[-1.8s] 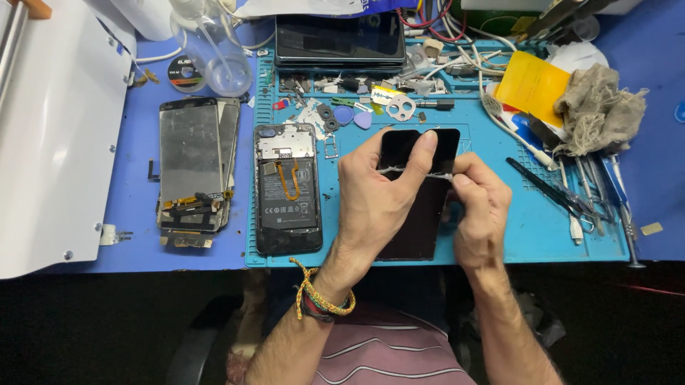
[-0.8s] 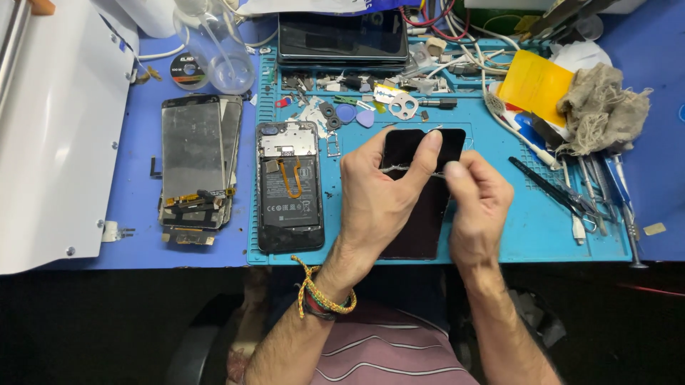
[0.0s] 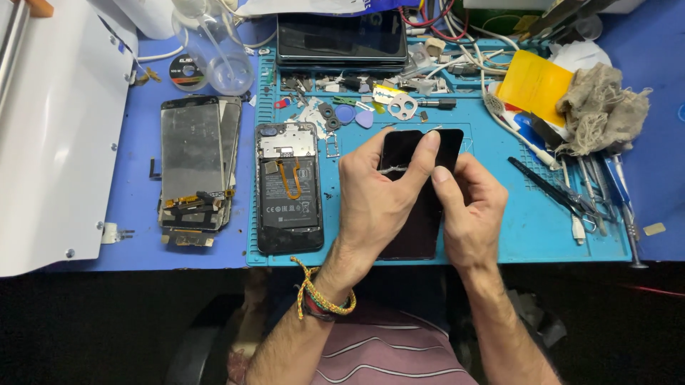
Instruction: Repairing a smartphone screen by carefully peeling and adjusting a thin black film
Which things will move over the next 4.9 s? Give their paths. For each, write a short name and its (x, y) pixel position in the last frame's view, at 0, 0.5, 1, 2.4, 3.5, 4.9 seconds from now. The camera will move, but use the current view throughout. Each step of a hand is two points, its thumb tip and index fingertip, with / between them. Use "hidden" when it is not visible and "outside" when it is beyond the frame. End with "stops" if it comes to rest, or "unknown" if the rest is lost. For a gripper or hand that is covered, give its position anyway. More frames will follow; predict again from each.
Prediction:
right hand: (440, 172)/(429, 176) (448, 176)/(427, 176) (444, 166)/(445, 169) (453, 182)/(438, 186) (448, 176)/(420, 161) (436, 181)/(415, 151)

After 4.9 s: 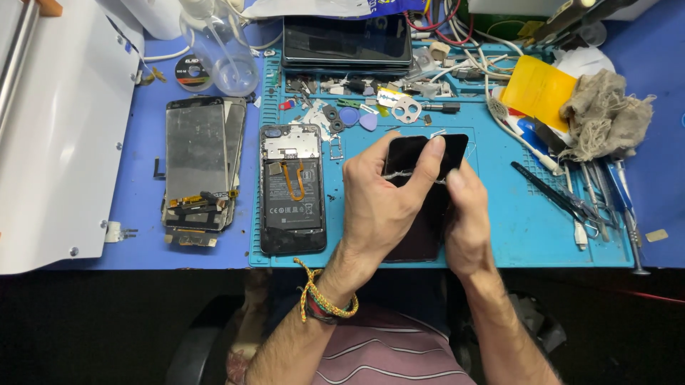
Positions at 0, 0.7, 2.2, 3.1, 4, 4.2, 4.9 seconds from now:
left hand: (438, 143)/(420, 176) (437, 141)/(425, 170) (444, 140)/(432, 167) (443, 142)/(428, 171) (429, 138)/(425, 169) (448, 160)/(422, 143) (429, 187)/(415, 150)
right hand: (442, 186)/(420, 155) (443, 182)/(419, 160) (446, 183)/(428, 197) (449, 196)/(432, 202) (460, 167)/(448, 167) (464, 166)/(455, 169) (465, 163)/(454, 168)

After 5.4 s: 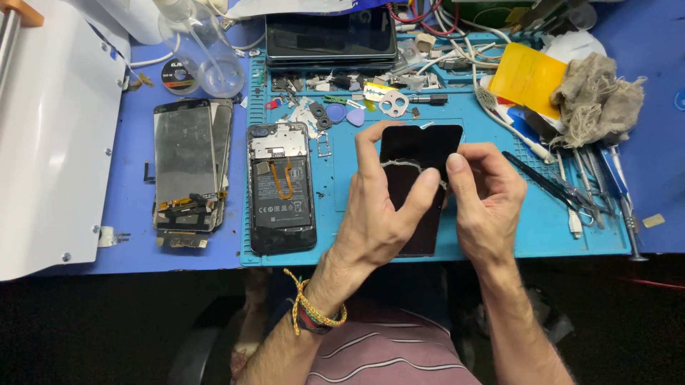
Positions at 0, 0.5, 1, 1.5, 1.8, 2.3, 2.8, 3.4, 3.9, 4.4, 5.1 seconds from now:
left hand: (431, 178)/(402, 129) (411, 180)/(389, 132) (436, 178)/(398, 122) (440, 165)/(396, 118) (415, 180)/(390, 130) (433, 175)/(394, 123) (434, 174)/(396, 123) (422, 176)/(396, 132) (415, 176)/(393, 136) (441, 182)/(398, 133) (418, 189)/(394, 138)

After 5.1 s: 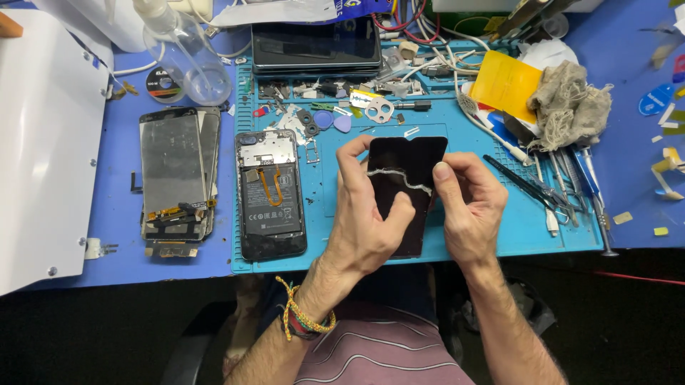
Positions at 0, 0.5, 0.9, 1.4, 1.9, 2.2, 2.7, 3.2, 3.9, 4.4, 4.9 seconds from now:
left hand: (404, 194)/(379, 145) (418, 188)/(384, 136) (400, 180)/(380, 144) (403, 175)/(388, 164) (385, 178)/(385, 163) (403, 180)/(387, 168) (386, 180)/(386, 170) (417, 189)/(390, 165) (386, 187)/(385, 166) (402, 193)/(386, 158) (404, 187)/(388, 154)

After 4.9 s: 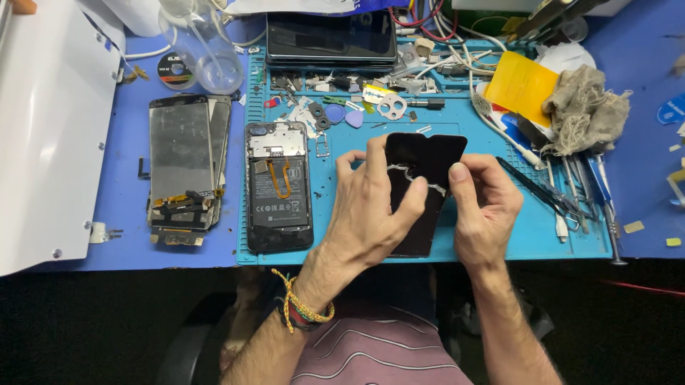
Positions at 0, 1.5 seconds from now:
left hand: (420, 185)/(404, 151) (413, 177)/(395, 141)
right hand: (459, 166)/(449, 169) (485, 183)/(439, 163)

